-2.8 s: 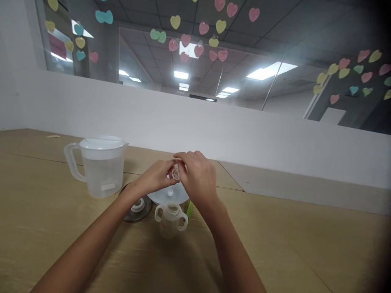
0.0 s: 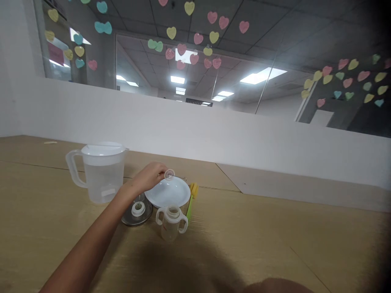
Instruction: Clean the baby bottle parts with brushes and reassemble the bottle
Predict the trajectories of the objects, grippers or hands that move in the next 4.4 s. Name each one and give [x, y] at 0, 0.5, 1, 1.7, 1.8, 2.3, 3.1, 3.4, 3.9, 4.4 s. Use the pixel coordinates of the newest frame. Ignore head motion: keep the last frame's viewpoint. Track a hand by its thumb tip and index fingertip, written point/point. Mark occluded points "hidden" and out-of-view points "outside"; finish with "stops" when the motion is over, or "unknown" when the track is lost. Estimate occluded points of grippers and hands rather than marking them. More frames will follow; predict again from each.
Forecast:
clear bottle nipple with straw: [169, 174] [174, 172] [184, 170] [176, 176] [176, 177] [174, 172] [173, 168] [173, 169] [179, 173] [180, 170]
thin wire straw brush: [178, 177] [185, 164] [198, 160] [229, 163] [222, 161] [203, 164] [182, 163] [179, 163] [184, 167] [188, 164]
left hand: [167, 175]/[169, 180] [173, 175]/[170, 182] [184, 178]/[182, 183] [175, 176]/[169, 185] [175, 176]/[170, 184] [173, 173]/[170, 181] [171, 171]/[168, 179] [174, 172]/[170, 179] [178, 179]/[175, 185] [176, 178]/[178, 178]

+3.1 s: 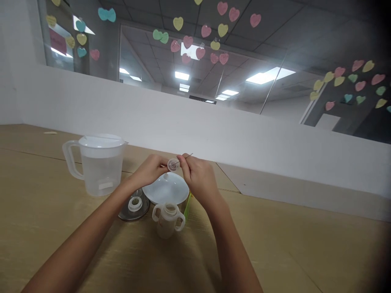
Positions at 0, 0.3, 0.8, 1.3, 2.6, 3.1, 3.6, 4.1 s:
clear bottle nipple with straw: [173, 164] [173, 166] [179, 170] [180, 167] [170, 174] [170, 175] [170, 176] [181, 172]
thin wire straw brush: [183, 160] [179, 160] [184, 164] [189, 161] hidden [200, 164] [159, 190] [159, 190]
left hand: [171, 168]/[167, 175] [174, 168]/[170, 176] [178, 177]/[174, 182] [176, 175]/[178, 176] [165, 170]/[167, 172] [157, 192]/[161, 194] [163, 177]/[163, 183] [166, 186]/[170, 184]
right hand: [179, 157]/[179, 167] [175, 161]/[178, 172] [190, 153]/[193, 171] [197, 150]/[201, 170] unknown

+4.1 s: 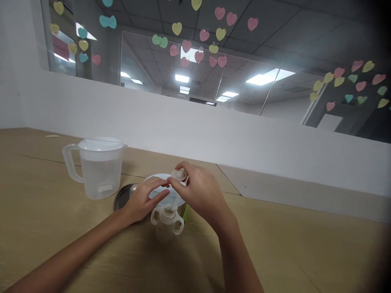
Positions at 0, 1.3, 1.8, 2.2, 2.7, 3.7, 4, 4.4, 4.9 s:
clear bottle nipple with straw: [179, 175] hidden hidden hidden [150, 200] [171, 201] [171, 200] [169, 203] hidden
white screw collar ring: hidden [135, 184] [148, 202] [146, 210] [156, 203] [169, 208] stops
left hand: [164, 189]/[168, 186] [128, 186]/[129, 184] [139, 203]/[143, 202] [138, 204]/[143, 207] [139, 196]/[138, 185] [158, 220]/[161, 207] [158, 218]/[159, 208] [157, 219]/[159, 208] [159, 226]/[165, 201]
right hand: [174, 176]/[175, 174] [147, 200]/[154, 183] [146, 211]/[149, 202] [146, 218]/[151, 211] [158, 206]/[159, 202] [171, 207]/[169, 202] [172, 200]/[169, 197] [164, 194]/[169, 191] [162, 187]/[169, 196]

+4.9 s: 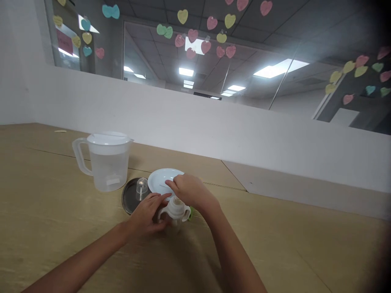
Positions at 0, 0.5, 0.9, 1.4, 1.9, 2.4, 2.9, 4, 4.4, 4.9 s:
clear dome bottle cap: [142, 187] [142, 187] [142, 187] [142, 187] [140, 184] [137, 169] [171, 184] [174, 198] stops
baby bottle with two handles: [175, 216] [173, 216] [172, 217] [168, 216] [169, 219] [169, 218] [170, 217] [170, 216] [168, 215] [167, 217]
left hand: [166, 219]/[172, 195] [163, 218]/[171, 194] [170, 222]/[168, 208] [174, 223]/[168, 207] [143, 184]/[145, 177] [139, 179]/[132, 168] [163, 218]/[159, 186] [171, 224]/[171, 205] [170, 222]/[168, 202] [167, 219]/[165, 200]
right hand: [169, 181]/[176, 190] [177, 191]/[173, 186] [169, 203]/[169, 192] [168, 199]/[168, 196] [160, 191]/[173, 189] [172, 190]/[176, 178] [168, 192]/[164, 175] [177, 212]/[166, 196] [174, 212]/[163, 187] [167, 214]/[173, 195]

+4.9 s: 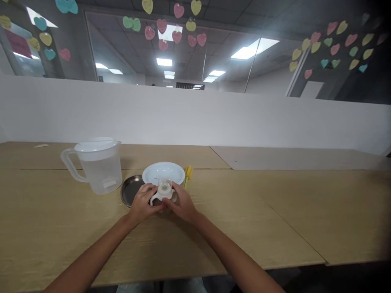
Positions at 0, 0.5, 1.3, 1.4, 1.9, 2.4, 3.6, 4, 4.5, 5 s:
clear dome bottle cap: [165, 185] [166, 187] [174, 181] [183, 178] [185, 181] [176, 182] [159, 181] stops
left hand: [165, 204]/[161, 189] [166, 207]/[163, 192] [167, 209]/[164, 192] [167, 209]/[163, 192] [166, 209]/[163, 193] [166, 209]/[162, 192] [166, 208]/[163, 192] [167, 208]/[165, 194] [169, 207]/[169, 192] [168, 209]/[170, 192]
right hand: [163, 199]/[166, 183] [165, 197]/[167, 185] [174, 188]/[179, 173] [180, 185]/[188, 170] [183, 182]/[183, 168] [178, 184]/[181, 170] [171, 190]/[167, 187] [164, 197]/[165, 191] [166, 198]/[165, 189] [168, 201]/[165, 192]

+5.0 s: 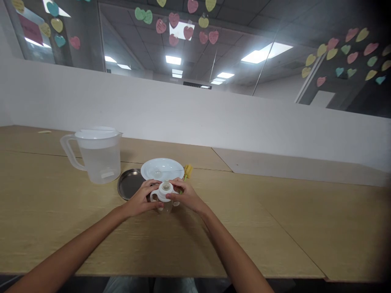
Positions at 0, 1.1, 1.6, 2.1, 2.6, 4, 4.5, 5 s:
right hand: [165, 196]/[163, 187] [177, 177]/[171, 178] [165, 190]/[163, 186] [164, 191]/[165, 182] [164, 191]/[166, 182] [165, 192]/[167, 178] [166, 190]/[167, 179] [168, 190]/[167, 178]

